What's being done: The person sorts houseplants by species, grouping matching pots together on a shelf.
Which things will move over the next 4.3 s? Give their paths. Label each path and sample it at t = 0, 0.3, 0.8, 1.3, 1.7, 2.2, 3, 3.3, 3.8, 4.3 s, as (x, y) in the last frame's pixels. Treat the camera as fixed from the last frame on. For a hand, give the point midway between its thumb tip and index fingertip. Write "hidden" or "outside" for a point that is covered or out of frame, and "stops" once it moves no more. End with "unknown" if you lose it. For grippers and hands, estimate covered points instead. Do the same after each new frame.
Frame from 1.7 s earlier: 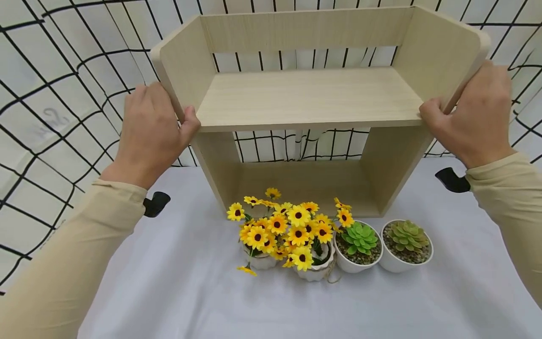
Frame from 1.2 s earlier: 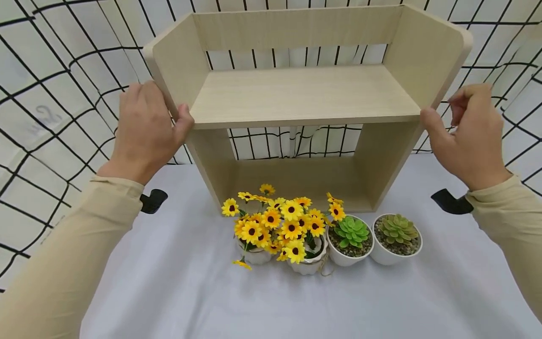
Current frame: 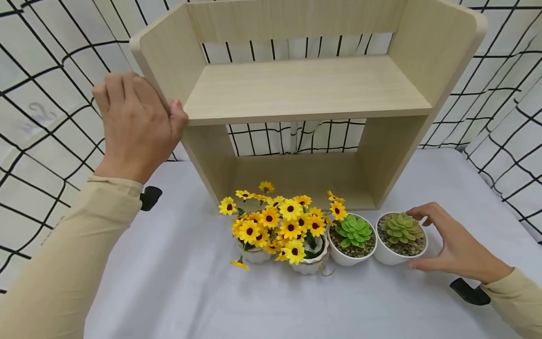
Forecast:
olive-green succulent in white pot: (400, 238) (400, 238) (400, 239) (399, 238) (402, 236) (411, 228) (417, 204) (411, 194) (402, 178) (394, 160)
right hand: (394, 239) (392, 240) (390, 238) (390, 235) (393, 233) (402, 222) (407, 201) (403, 192) (393, 176) (387, 158)

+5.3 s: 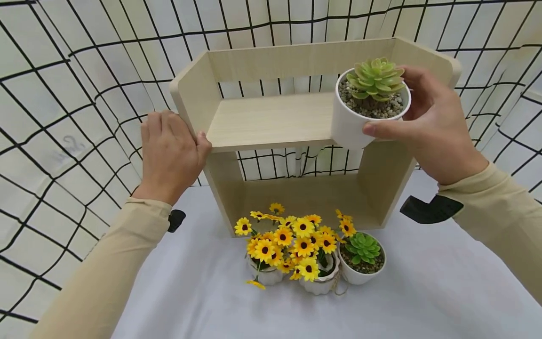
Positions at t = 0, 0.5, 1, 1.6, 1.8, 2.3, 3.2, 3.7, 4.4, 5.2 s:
olive-green succulent in white pot: (369, 105) (350, 88) (337, 76) (338, 77) (342, 80) (341, 80) (345, 73) stops
right hand: (364, 104) (346, 81) (334, 67) (337, 65) (338, 68) (343, 68) (365, 157) (360, 222) (351, 249) (351, 255)

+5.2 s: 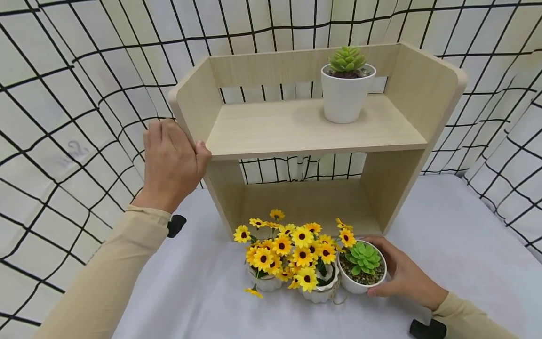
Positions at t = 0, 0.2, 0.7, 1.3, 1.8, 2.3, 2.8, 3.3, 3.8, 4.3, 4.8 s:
bright green succulent in white pot: (362, 266) (364, 265) (374, 251) (384, 204) (369, 154) (356, 119) (331, 101) (317, 96) (301, 89) (280, 94) (271, 95)
right hand: (352, 263) (353, 261) (365, 248) (376, 203) (363, 151) (349, 113) (325, 96) (309, 90) (293, 84) (272, 86) (261, 86)

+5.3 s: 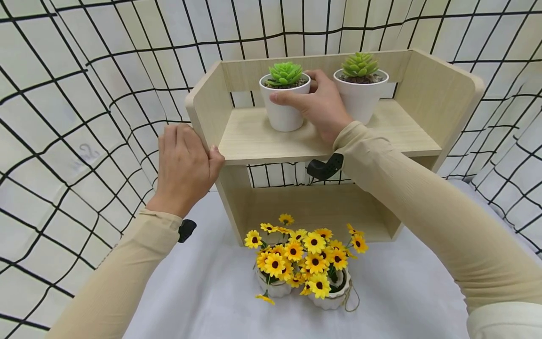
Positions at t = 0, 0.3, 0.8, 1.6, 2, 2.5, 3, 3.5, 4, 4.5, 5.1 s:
right hand: (275, 86) (281, 80) (302, 98) (364, 189) (367, 232) (350, 262) (328, 273) (322, 272) stops

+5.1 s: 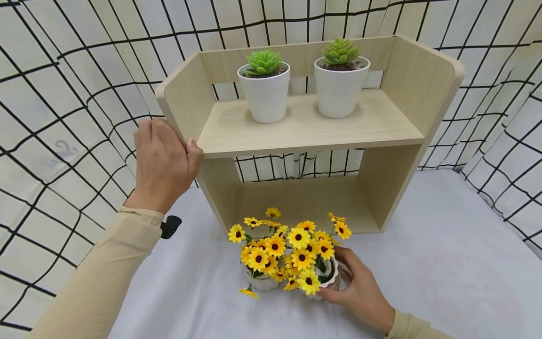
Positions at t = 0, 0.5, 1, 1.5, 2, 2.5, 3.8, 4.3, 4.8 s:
yellow flowers in ribbed white pot: (316, 266) (317, 262) (319, 254) (320, 239) (322, 212) (321, 192) (324, 182) stops
right hand: (309, 268) (311, 268) (315, 261) (318, 246) (321, 221) (320, 201) (322, 189) (323, 192) (331, 200)

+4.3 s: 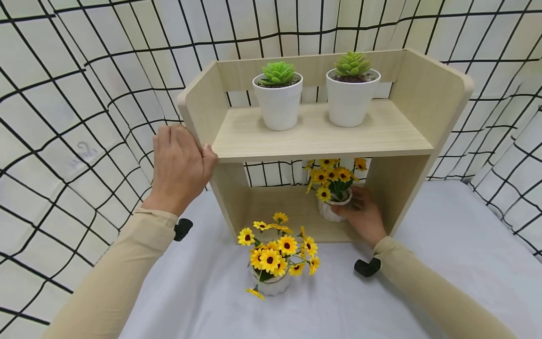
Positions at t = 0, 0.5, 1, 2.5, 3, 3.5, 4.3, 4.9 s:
right hand: (330, 198) (338, 206) (321, 238) (268, 260) (267, 261) (276, 259) (269, 261) (271, 259)

